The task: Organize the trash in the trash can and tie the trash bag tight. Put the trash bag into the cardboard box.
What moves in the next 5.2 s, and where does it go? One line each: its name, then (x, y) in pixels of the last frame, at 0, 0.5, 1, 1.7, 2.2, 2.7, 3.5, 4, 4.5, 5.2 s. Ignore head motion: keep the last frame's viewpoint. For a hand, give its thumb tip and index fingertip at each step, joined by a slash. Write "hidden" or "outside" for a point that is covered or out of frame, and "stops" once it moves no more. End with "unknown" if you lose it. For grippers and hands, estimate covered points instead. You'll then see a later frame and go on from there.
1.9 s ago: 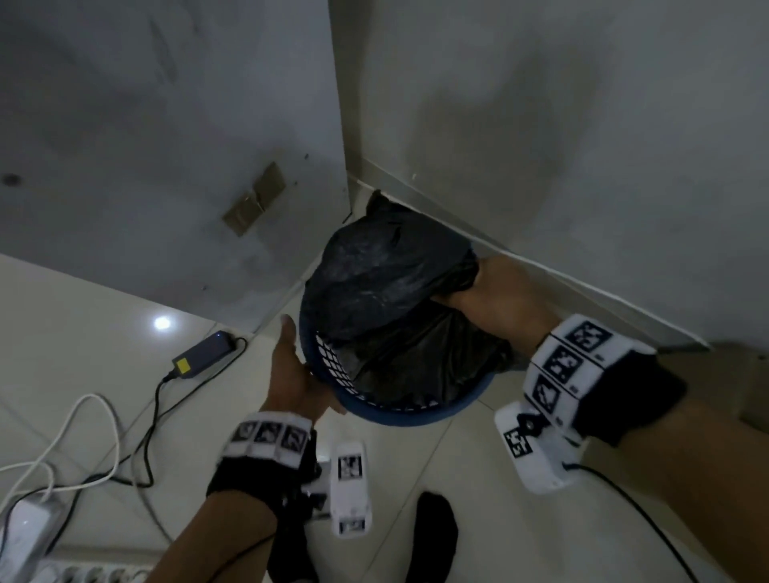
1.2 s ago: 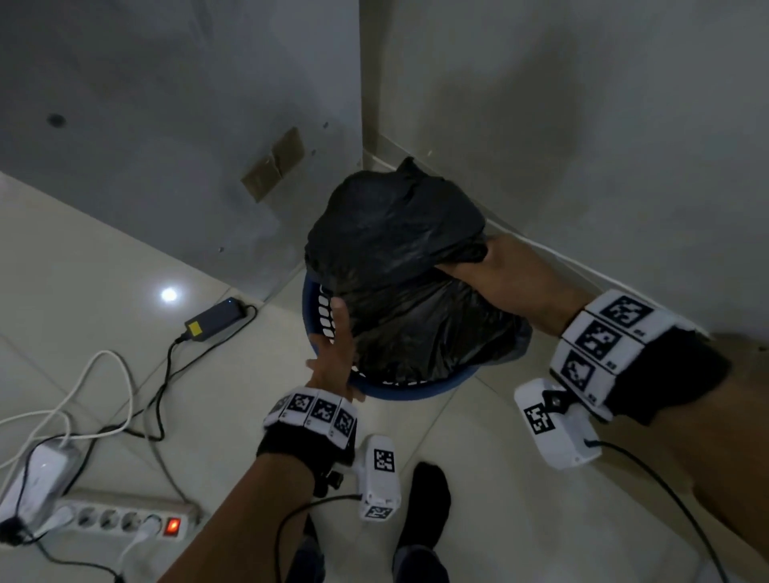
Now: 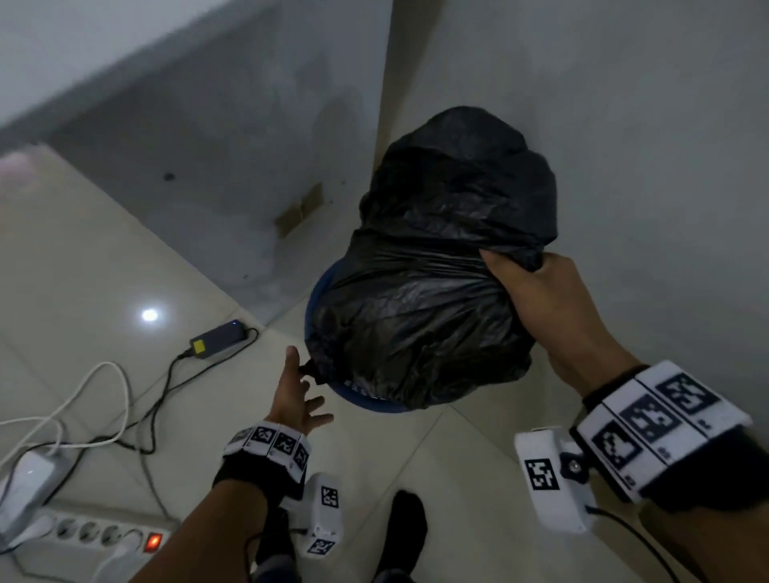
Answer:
filled black trash bag: (435, 270) hidden hidden hidden hidden hidden hidden hidden outside outside

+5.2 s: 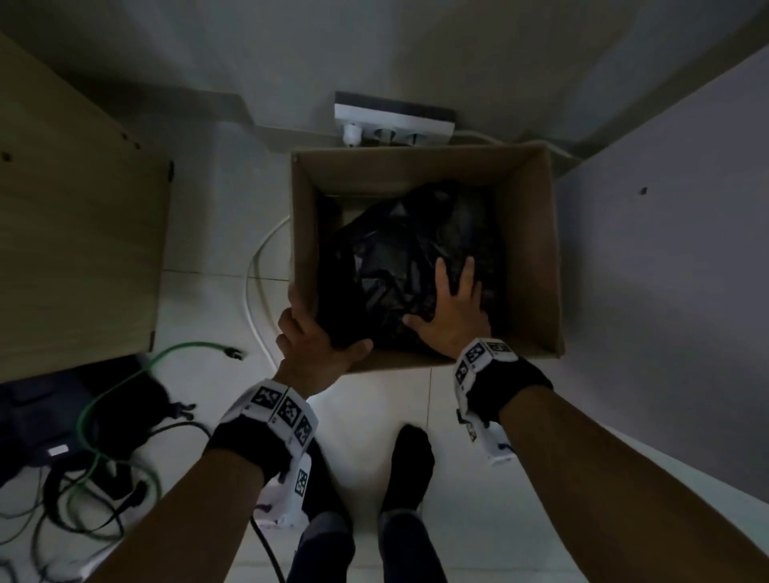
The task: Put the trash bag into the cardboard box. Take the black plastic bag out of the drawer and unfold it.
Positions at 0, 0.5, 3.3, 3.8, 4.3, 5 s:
left hand: (372, 342)/(290, 287) (330, 332)/(274, 328) unknown
right hand: (402, 317)/(438, 258) (503, 281)/(529, 248) unknown

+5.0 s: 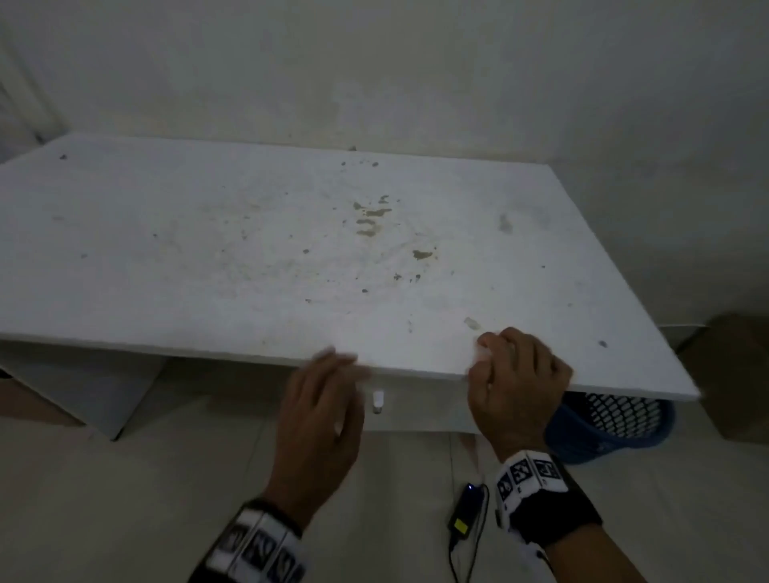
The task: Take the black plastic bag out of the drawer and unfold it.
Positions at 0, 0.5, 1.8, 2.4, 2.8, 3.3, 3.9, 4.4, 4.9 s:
empty black plastic bag: hidden hidden hidden (427, 413) (418, 389) (448, 455) (411, 538) (442, 520) outside
white desk drawer: hidden (450, 387) (477, 447) (483, 469) stops
left hand: (362, 394)/(370, 372) (380, 366)/(374, 345) (396, 424)/(373, 346) (383, 456)/(368, 350) (385, 455)/(370, 353) (385, 452)/(371, 353) (373, 422)/(367, 351) (376, 450)/(369, 364) (383, 455)/(370, 355)
right hand: (485, 358)/(484, 343) (497, 371)/(487, 355) (488, 443)/(491, 460) (487, 438)/(499, 434) (436, 406)/(473, 394) (512, 432)/(536, 477) (431, 527)/(458, 448) (458, 472)/(496, 479) (430, 554)/(482, 567)

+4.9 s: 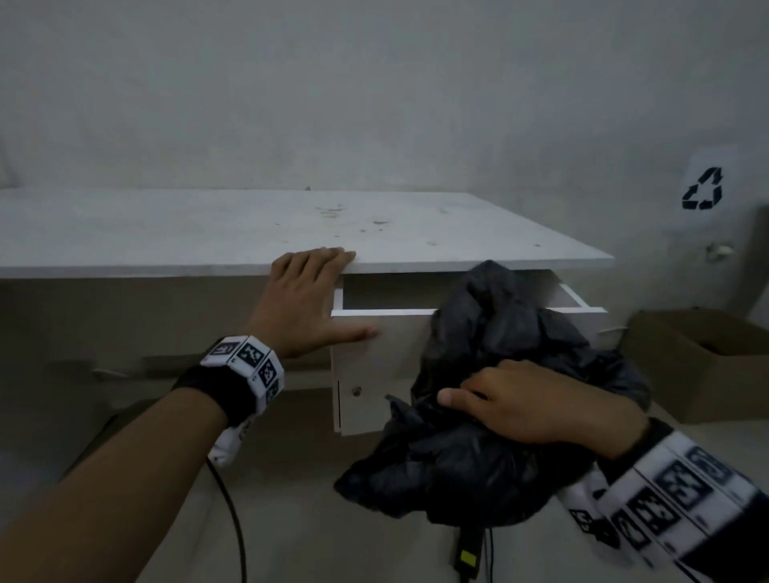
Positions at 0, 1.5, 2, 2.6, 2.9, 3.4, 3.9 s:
empty black plastic bag: (487, 409) (416, 354) (417, 405) (397, 341) (357, 40) (307, 84) (310, 143)
white desk drawer: (415, 337) (439, 287) (433, 285) hidden hidden hidden hidden
white cabinet door: (373, 406) (373, 406) (404, 332) hidden hidden hidden hidden
left hand: (375, 327)/(350, 254) (360, 297)/(348, 257) (360, 302)/(348, 257) (358, 213)/(351, 233) outside/(248, 41) (225, 73)/(227, 115) (213, 128)/(207, 154)
right hand: (438, 394)/(491, 417) (440, 292)/(441, 305) (413, 357)/(423, 347) (390, 273)/(403, 304) (354, 5)/(372, 41) (310, 50)/(316, 72) (286, 156)/(284, 166)

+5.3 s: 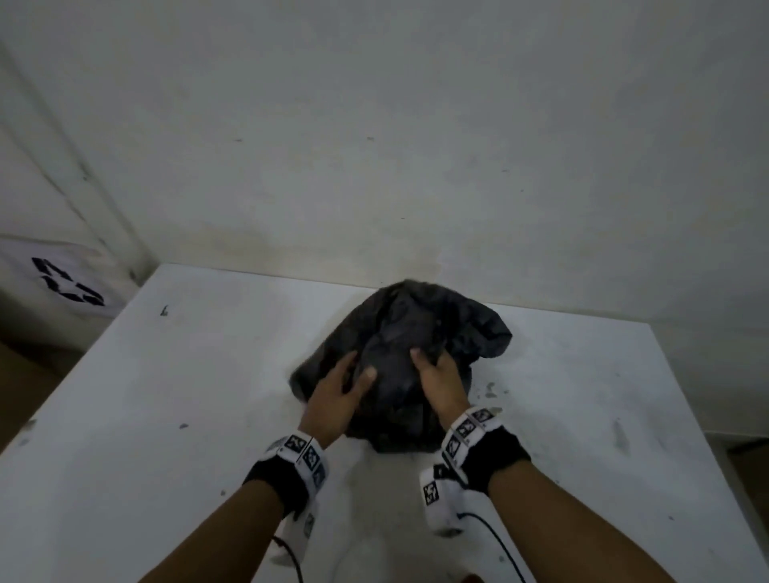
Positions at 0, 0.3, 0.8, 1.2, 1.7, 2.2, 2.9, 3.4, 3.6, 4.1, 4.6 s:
empty black plastic bag: (400, 358) (385, 348) (388, 363) (362, 370) (360, 368) (371, 389) (387, 420) (352, 411) (307, 400) (306, 391) (376, 398)
left hand: (375, 368)/(356, 348) (354, 403)/(309, 382) (294, 358)/(293, 366) (265, 389)/(270, 389) (241, 373)/(221, 378) (323, 384)/(313, 356) (348, 417)/(335, 386) (382, 394)/(374, 399) (432, 378)/(399, 375) (293, 360)/(292, 367) (263, 361)/(261, 363)
right hand: (410, 345)/(417, 335) (449, 306)/(444, 311) (499, 312)/(491, 330) (419, 351)/(469, 319) (465, 394)/(469, 398) (426, 411)/(418, 366) (452, 431)/(463, 399) (487, 387)/(502, 402) (428, 401)/(412, 391) (414, 439)/(416, 394) (463, 443)/(468, 448)

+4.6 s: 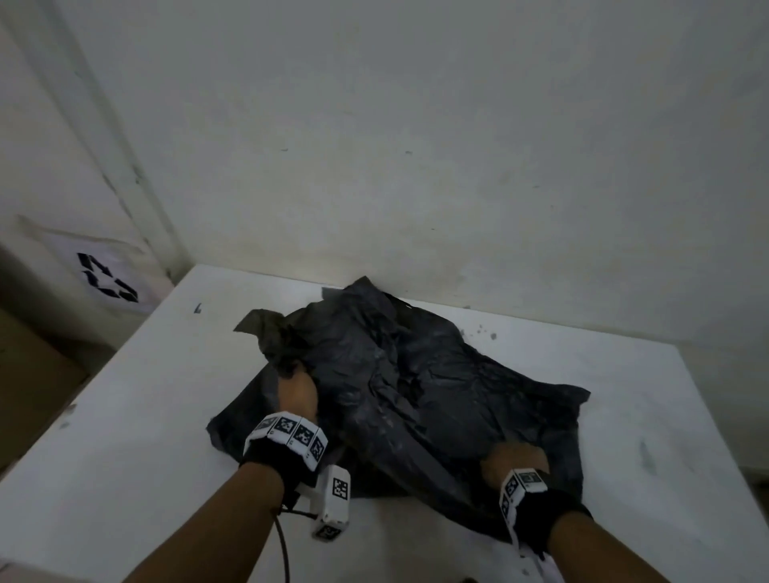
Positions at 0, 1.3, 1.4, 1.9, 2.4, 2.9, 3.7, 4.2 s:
empty black plastic bag: (402, 403) (435, 433) (436, 434) (387, 455) (376, 455) (410, 460) (413, 439) (408, 440)
left hand: (296, 359)/(293, 362) (353, 385)/(353, 417) (376, 393)/(374, 393) (322, 432)/(294, 412) (320, 422)/(315, 416) (282, 404)/(260, 403) (300, 391)/(308, 376) (261, 387)/(226, 371)
right hand: (487, 452)/(492, 458) (412, 439)/(409, 414) (397, 459)/(395, 430) (496, 447)/(514, 422) (437, 430)/(444, 405) (510, 441)/(525, 417) (542, 400)/(549, 386) (426, 415)/(421, 391)

